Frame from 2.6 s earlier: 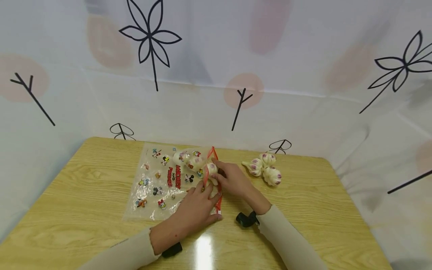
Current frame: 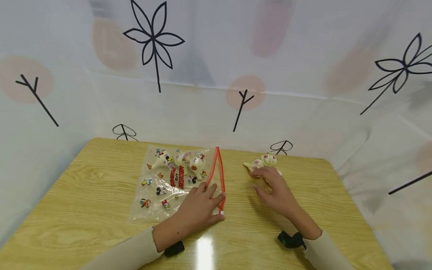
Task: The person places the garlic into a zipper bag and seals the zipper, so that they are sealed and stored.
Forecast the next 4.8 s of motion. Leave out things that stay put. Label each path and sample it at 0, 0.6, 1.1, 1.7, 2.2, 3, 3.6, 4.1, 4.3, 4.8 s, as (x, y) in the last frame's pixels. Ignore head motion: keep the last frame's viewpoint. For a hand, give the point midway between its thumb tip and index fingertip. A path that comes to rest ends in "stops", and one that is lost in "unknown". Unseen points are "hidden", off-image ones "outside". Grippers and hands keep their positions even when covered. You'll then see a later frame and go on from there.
white garlic bulb with purple streaks: hidden (274, 176) (273, 176) (277, 179) (276, 178) (269, 177) (252, 176) (240, 175) (235, 175) (222, 172)
right hand: (259, 181) (282, 175) (281, 176) (280, 180) (279, 179) (272, 176) (255, 177) (242, 175) (236, 175) (224, 172)

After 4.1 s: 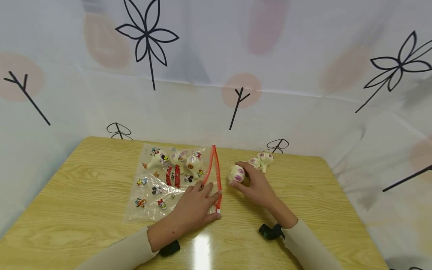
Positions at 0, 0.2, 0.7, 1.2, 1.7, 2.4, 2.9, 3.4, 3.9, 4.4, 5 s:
white garlic bulb with purple streaks: (236, 174) (231, 173) (219, 171) (214, 169) (204, 166) (196, 162) stops
right hand: (239, 174) (232, 173) (220, 170) (218, 168) (217, 167) (211, 168) (210, 168) (211, 167) (219, 171) (236, 167) (251, 165)

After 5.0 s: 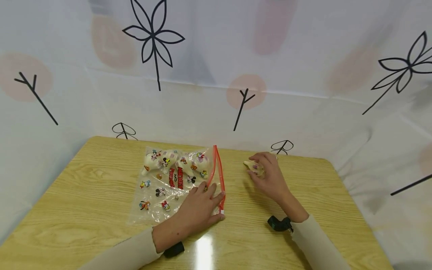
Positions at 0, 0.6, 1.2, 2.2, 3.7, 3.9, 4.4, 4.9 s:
white garlic bulb with purple streaks: (256, 167) (256, 167) (253, 169) (242, 172) (216, 173) (213, 173) (203, 172) (196, 174)
right hand: (255, 166) (261, 166) (258, 170) (248, 173) (221, 172) (218, 172) (215, 175) (210, 173)

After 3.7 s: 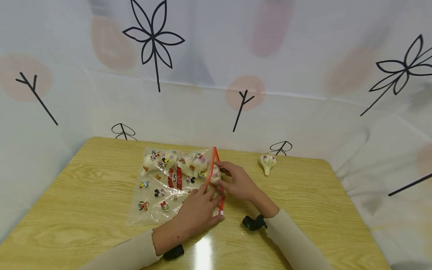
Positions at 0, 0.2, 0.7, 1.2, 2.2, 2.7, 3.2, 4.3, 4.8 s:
white garlic bulb with purple streaks: (215, 174) (212, 173) (202, 173) (195, 176) (198, 174) stops
right hand: (220, 173) (217, 172) (214, 176) (209, 174) (215, 173) (228, 163) (248, 154) (272, 158) (271, 162)

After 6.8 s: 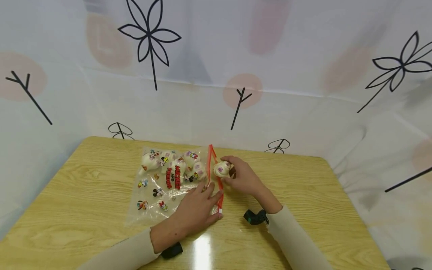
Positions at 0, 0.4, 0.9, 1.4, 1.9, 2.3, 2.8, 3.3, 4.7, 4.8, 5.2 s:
white garlic bulb with purple streaks: (222, 169) (218, 170) (214, 171) (210, 173) (193, 178) stops
right hand: (228, 170) (227, 171) (226, 171) (217, 174) (210, 179) (206, 178) (218, 178) (229, 183) (233, 208) stops

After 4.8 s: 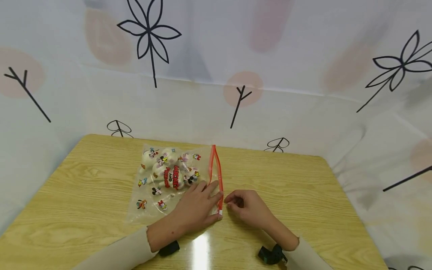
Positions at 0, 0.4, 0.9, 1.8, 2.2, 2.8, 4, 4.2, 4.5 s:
left hand: (229, 206) (233, 204) (222, 199) (232, 236) (229, 228) (226, 227) stops
right hand: (232, 206) (233, 207) (232, 212) (225, 215) (225, 216) (223, 215) (222, 218) (223, 218) (225, 210)

